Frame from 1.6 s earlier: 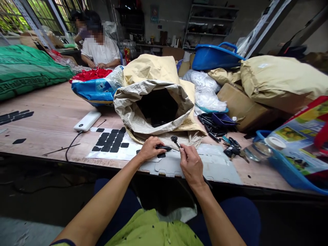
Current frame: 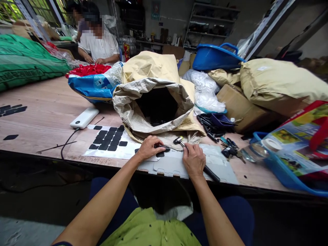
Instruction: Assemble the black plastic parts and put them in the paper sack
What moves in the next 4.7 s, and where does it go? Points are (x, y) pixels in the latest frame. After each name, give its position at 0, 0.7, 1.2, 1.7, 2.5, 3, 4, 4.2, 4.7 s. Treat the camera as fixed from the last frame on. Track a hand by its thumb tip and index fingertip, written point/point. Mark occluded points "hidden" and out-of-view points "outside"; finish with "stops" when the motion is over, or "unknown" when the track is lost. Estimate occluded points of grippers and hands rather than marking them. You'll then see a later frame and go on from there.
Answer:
small hammer with black handle: (196, 160) (197, 160) (197, 160) (198, 160) (197, 160) (191, 157) (189, 158) (197, 157) (197, 158)
black plastic part: (162, 146) (170, 200) hidden hidden hidden hidden hidden hidden hidden
left hand: (160, 149)/(159, 147) (166, 205)/(167, 198) (162, 218)/(166, 209) (162, 121)/(154, 123) (159, 152)/(158, 148) stops
right hand: (181, 149)/(181, 145) (181, 149)/(181, 145) (181, 149)/(182, 145) (181, 149)/(181, 145) (181, 149)/(181, 145) (180, 148)/(177, 146) (177, 149)/(175, 141) (181, 145)/(179, 140) (180, 146)/(180, 142)

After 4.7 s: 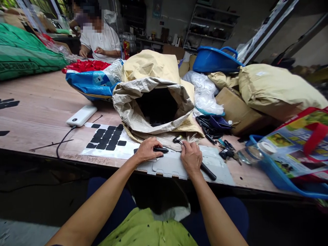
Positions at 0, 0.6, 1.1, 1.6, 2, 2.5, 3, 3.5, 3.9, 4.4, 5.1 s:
small hammer with black handle: (195, 159) (194, 160) (194, 159) (194, 159) (194, 159) (195, 159) (182, 163) (182, 163) (191, 161) (195, 160) (195, 159)
black plastic part: (161, 150) (170, 208) hidden hidden hidden hidden hidden hidden hidden hidden hidden
black plastic part: hidden hidden hidden hidden (159, 124) (164, 149) (163, 148) (163, 148) (163, 149) (163, 149) hidden
left hand: (157, 154)/(157, 149) (164, 212)/(167, 204) (158, 214)/(161, 207) (152, 126)/(152, 123) (153, 128)/(153, 127) (158, 152)/(158, 148) (157, 151)/(157, 147) (157, 151)/(157, 148) (156, 152)/(157, 148) (156, 153)/(157, 148) (154, 200)/(155, 194)
right hand: (179, 147)/(179, 143) (179, 147)/(179, 143) (179, 147)/(179, 143) (179, 147)/(179, 143) (179, 147)/(178, 143) (180, 147)/(179, 142) (171, 151)/(167, 145) (170, 154)/(167, 146) (178, 148)/(175, 142) (180, 147)/(179, 143) (180, 148)/(179, 143)

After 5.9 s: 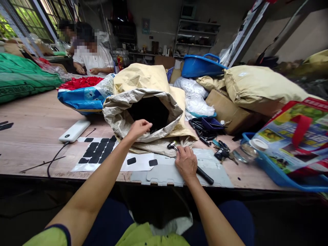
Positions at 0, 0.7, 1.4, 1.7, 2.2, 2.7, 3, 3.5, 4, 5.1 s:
small hammer with black handle: (190, 163) (191, 164) (185, 161) (173, 169) (176, 174) (190, 164) stops
black plastic part: hidden (161, 148) (157, 154) (155, 154) (153, 154) (156, 155) (156, 156) (159, 168) hidden hidden
left hand: (148, 127)/(146, 129) (152, 151)/(152, 146) (151, 158)/(151, 154) (150, 158)/(151, 155) (150, 158)/(151, 155) (148, 159)/(149, 155) (147, 160)/(148, 156) (153, 172)/(153, 168) unknown
right hand: (174, 153)/(173, 148) (174, 153)/(173, 148) (173, 151)/(170, 146) (160, 159)/(156, 151) (162, 161)/(158, 153) (174, 152)/(172, 147) stops

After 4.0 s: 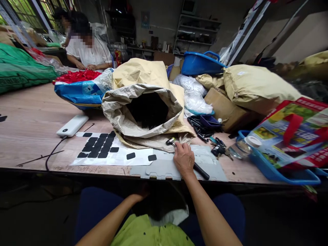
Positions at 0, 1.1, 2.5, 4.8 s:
small hammer with black handle: (188, 159) (187, 160) (173, 163) (188, 160)
right hand: (172, 149)/(171, 144) (172, 149)/(171, 144) (161, 155)/(157, 146) (172, 149)/(171, 144)

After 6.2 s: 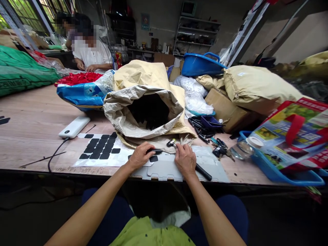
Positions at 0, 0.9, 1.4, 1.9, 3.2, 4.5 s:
small hammer with black handle: (189, 161) (173, 164) (180, 169) (188, 160) stops
right hand: (173, 151)/(172, 146) (160, 155)/(156, 147) (165, 157)/(160, 149) (172, 150)/(170, 145) stops

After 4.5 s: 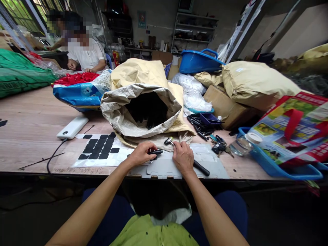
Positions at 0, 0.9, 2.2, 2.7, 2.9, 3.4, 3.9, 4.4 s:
small hammer with black handle: (187, 158) (173, 164) (188, 157) stops
black plastic part: (155, 152) (152, 149) (154, 150) (173, 197) hidden hidden hidden hidden
left hand: (151, 155)/(153, 152) (149, 156)/(152, 151) (147, 156)/(151, 151) (164, 199)/(168, 193) (156, 202)/(159, 198) (156, 210)/(161, 206) (144, 125)/(141, 124) (151, 152)/(151, 148)
right hand: (171, 148)/(169, 143) (161, 154)/(156, 147) (172, 148)/(170, 144) stops

